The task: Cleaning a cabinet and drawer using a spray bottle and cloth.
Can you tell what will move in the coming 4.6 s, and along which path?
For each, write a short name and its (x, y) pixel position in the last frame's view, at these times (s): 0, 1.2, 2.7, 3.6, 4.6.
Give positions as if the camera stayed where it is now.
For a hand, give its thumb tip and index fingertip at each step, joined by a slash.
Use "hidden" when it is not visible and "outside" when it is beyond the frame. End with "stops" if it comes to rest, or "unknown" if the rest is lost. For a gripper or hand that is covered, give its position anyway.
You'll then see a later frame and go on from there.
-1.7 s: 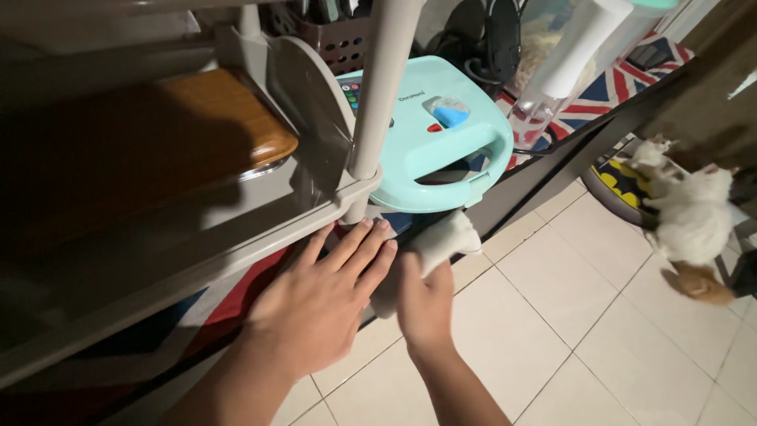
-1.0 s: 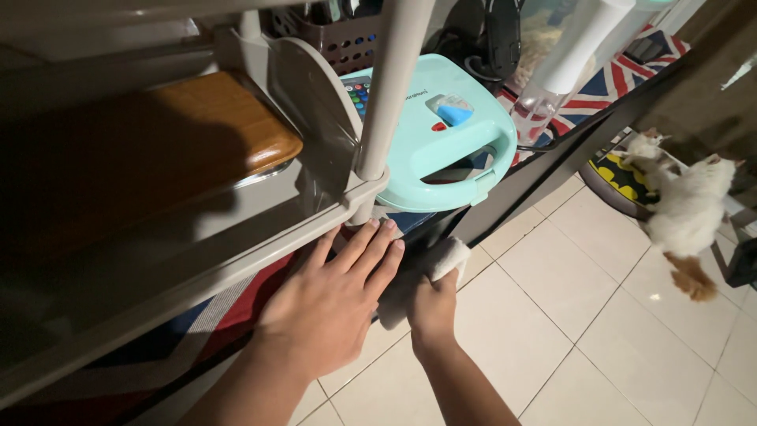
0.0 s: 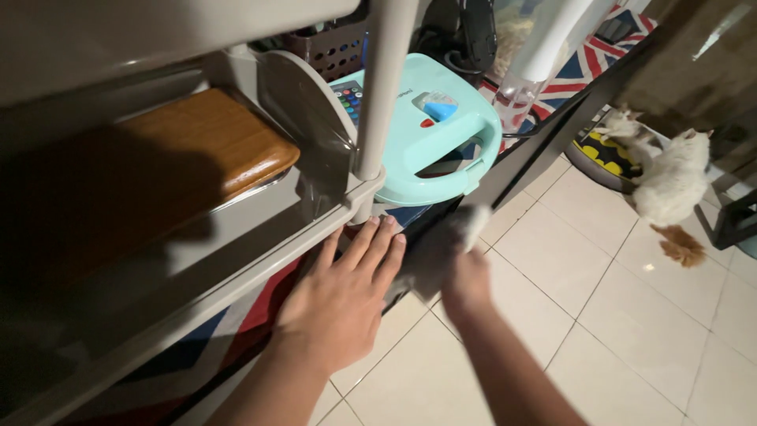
white cleaning cloth: (440, 248) (430, 250) (402, 302) (362, 362) (326, 381)
left hand: (377, 304)/(401, 230) (387, 308)/(403, 231) (388, 315)/(405, 232) (386, 317)/(402, 236) (245, 388)/(299, 323)
right hand: (458, 239)/(443, 241) (413, 262)/(406, 243) (403, 307)/(388, 282) (378, 337)/(358, 324) (343, 389)/(334, 364)

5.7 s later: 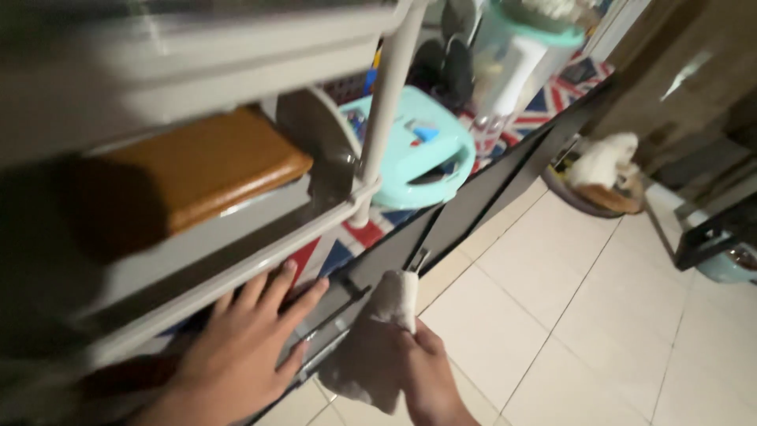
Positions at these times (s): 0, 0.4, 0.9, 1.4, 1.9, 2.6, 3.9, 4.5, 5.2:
white cleaning cloth: (376, 340) (528, 246) hidden hidden hidden outside outside outside outside
left hand: (305, 342)/(318, 278) (409, 287)/(427, 224) unknown
right hand: (396, 329)/(380, 321) (563, 234)/(538, 220) unknown

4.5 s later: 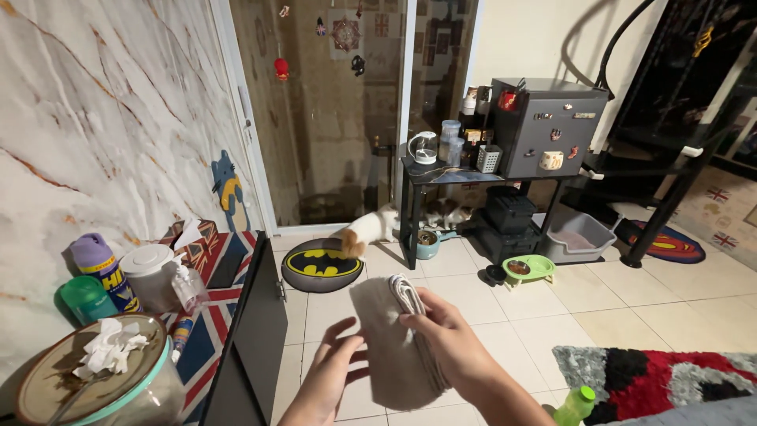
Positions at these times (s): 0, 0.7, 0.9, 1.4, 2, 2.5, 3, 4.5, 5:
white cleaning cloth: (396, 341) (384, 333) (382, 330) (381, 308) (364, 400) outside outside outside outside
left hand: (359, 333)/(357, 323) (355, 336)/(355, 329) (348, 331)/(348, 324) (342, 292)/(346, 286) outside/(244, 424) outside outside outside outside
right hand: (404, 317)/(392, 298) (418, 308)/(407, 294) (409, 306)/(399, 289) (405, 288)/(401, 298) (366, 376)/(350, 387) outside outside outside outside

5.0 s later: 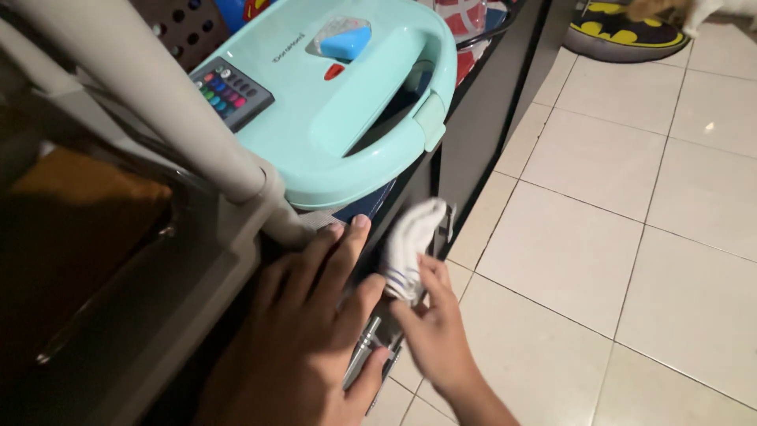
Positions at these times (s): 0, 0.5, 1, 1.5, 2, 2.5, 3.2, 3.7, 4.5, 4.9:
white cleaning cloth: (410, 251) (403, 278) (384, 295) (414, 281) (424, 248) (428, 237) (427, 251) (436, 234) (437, 222) (440, 213)
left hand: (381, 357)/(378, 279) (360, 359)/(375, 275) (360, 358)/(380, 259) (371, 360)/(382, 267) (376, 363)/(376, 260) (380, 361)/(376, 271) (374, 351)/(367, 267) (375, 358)/(369, 276) (379, 362)/(369, 277) (385, 357)/(373, 269)
right hand: (395, 298)/(395, 261) (404, 314)/(384, 295) (405, 327)/(365, 306) (423, 271)/(418, 258) (425, 241)/(425, 231) (426, 233)/(414, 228) (423, 251)/(410, 262) (435, 235)/(420, 239) (434, 223)/(424, 232) (435, 216)/(431, 230)

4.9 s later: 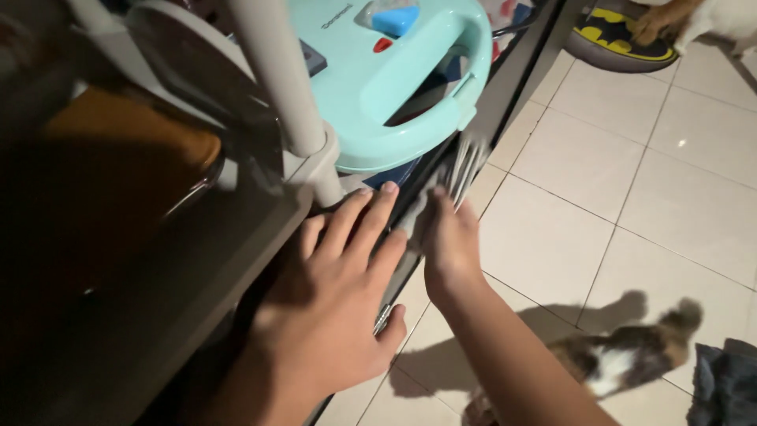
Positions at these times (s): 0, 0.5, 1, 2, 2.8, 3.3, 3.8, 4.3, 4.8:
white cleaning cloth: (445, 193) (457, 173) (447, 191) (439, 207) (424, 236) (426, 245) (447, 238) (434, 401) (304, 413)
left hand: (401, 310)/(395, 233) (402, 312)/(394, 228) (401, 321)/(392, 238) (401, 310)/(394, 229) (402, 319)/(397, 225) (397, 315)/(400, 228) (387, 308)/(393, 237) (335, 373)/(348, 297) outside
right hand: (441, 195)/(434, 208) (434, 191)/(426, 175) (431, 207)/(426, 186) (435, 208)/(421, 202) (417, 239)/(406, 234) (430, 247)/(415, 252) (464, 232)/(446, 231) (443, 395)/(428, 391) outside

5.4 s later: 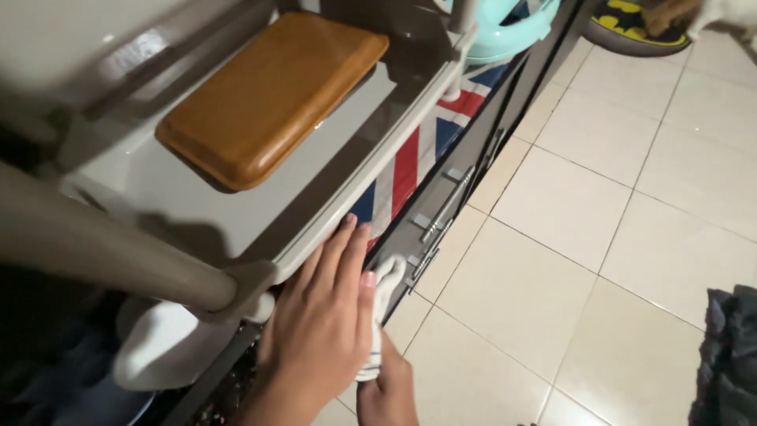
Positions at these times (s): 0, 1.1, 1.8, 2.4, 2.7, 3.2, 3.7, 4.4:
white cleaning cloth: (381, 310) (400, 268) (390, 323) (394, 295) (405, 283) (402, 283) (397, 290) (407, 284)
left hand: (368, 276)/(357, 227) (374, 270)/(367, 225) (375, 278)/(364, 233) (373, 279)/(368, 232) (370, 279)/(367, 230) (372, 287)/(368, 236) (368, 285)/(362, 236) (379, 280)/(377, 236)
right hand: (370, 343)/(362, 320) (382, 318)/(366, 305) (386, 327)/(368, 317) (386, 319)/(369, 299) (391, 307)/(378, 292) (384, 314)/(377, 306) (379, 332)/(372, 306) (385, 293)/(371, 292)

